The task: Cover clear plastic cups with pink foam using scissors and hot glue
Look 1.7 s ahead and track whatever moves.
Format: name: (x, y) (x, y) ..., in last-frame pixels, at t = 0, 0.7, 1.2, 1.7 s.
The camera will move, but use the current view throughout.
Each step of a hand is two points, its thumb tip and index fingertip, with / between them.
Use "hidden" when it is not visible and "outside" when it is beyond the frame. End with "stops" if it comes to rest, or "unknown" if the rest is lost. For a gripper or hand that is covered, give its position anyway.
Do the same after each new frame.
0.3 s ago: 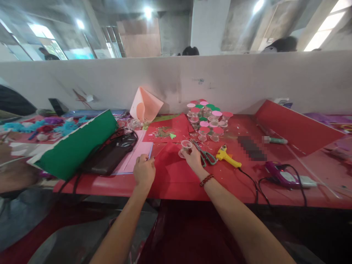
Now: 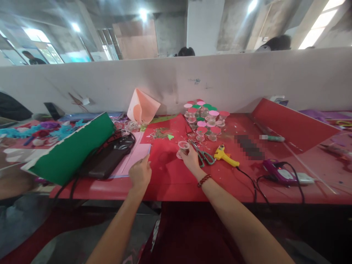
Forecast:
red foam sheet: (166, 160) (166, 161) (161, 160) (146, 152)
left hand: (148, 162)/(148, 156) (147, 157)/(148, 154) (141, 157)/(138, 156) (119, 160)/(116, 157)

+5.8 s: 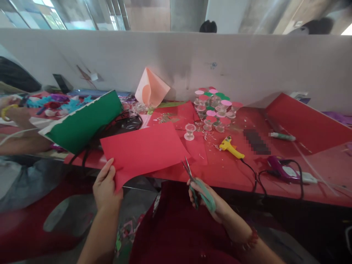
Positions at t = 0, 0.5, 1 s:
green-handled scissors: (197, 187) (194, 190) (192, 193)
right hand: (192, 182)/(189, 186) (187, 187)/(186, 191) (187, 188)/(186, 193)

